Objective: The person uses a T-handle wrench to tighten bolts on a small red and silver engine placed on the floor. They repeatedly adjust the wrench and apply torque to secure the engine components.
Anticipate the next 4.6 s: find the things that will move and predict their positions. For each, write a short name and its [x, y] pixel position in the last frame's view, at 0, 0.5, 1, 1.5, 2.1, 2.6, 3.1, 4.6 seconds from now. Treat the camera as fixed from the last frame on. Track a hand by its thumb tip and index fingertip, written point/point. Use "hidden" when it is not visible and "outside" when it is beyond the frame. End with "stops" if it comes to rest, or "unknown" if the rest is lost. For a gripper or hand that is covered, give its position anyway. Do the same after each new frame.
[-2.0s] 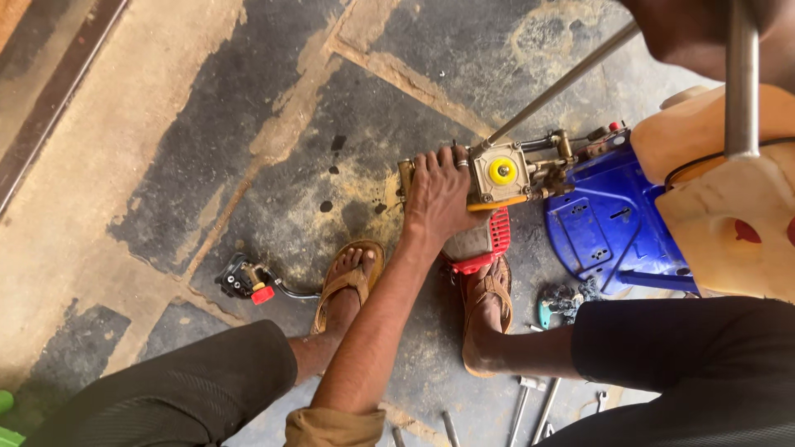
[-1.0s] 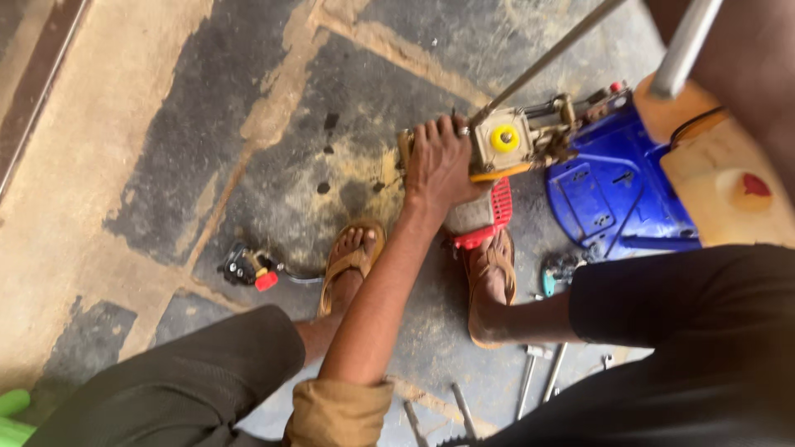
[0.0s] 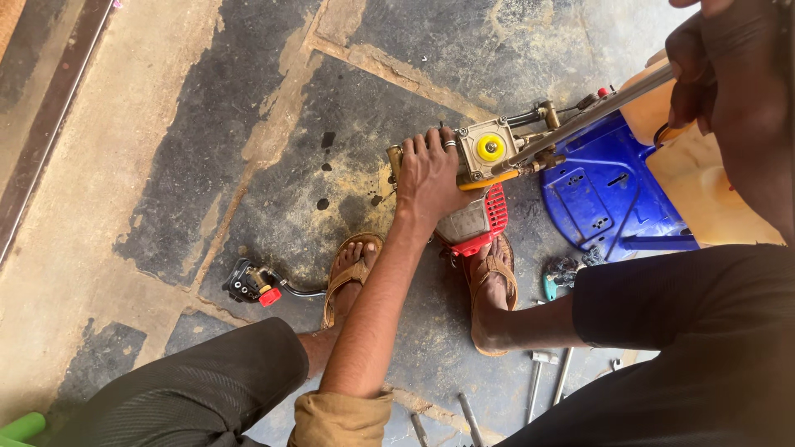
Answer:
steel T-handle socket wrench: [602, 108] [588, 114] [584, 108] [594, 116] [567, 105] [549, 123] [542, 122] [611, 71]
right hand: outside/[684, 29] [685, 3]/[659, 39] [690, 10]/[654, 76] [606, 44]/[657, 69] outside/[603, 7] [592, 139]/[564, 119] [572, 93]/[570, 57] [728, 5]/[758, 28]

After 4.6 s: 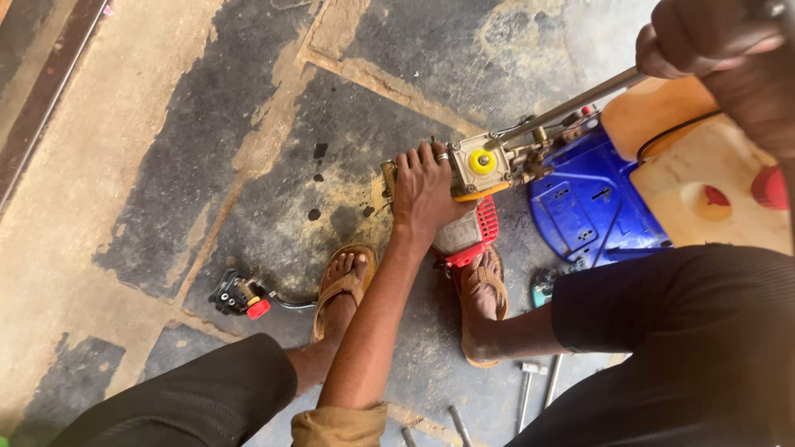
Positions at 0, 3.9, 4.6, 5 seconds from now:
steel T-handle socket wrench: [599, 91] hidden [605, 43] [596, 48]

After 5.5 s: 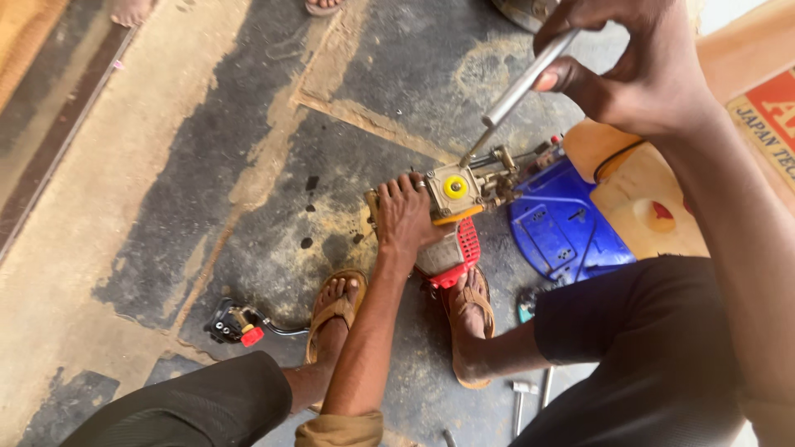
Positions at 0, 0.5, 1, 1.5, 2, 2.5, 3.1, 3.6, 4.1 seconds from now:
steel T-handle socket wrench: [512, 102] [509, 109] [509, 110] [513, 111] [505, 100] [518, 100] [577, 66] [502, 107] [508, 114]
right hand: [534, 87]/[559, 41] [522, 106]/[561, 56] [509, 106]/[581, 78] [507, 96]/[569, 76] [506, 108]/[531, 63] [543, 63]/[547, 55] [573, 42]/[569, 47] [563, 42]/[560, 54] [568, 36]/[565, 55]

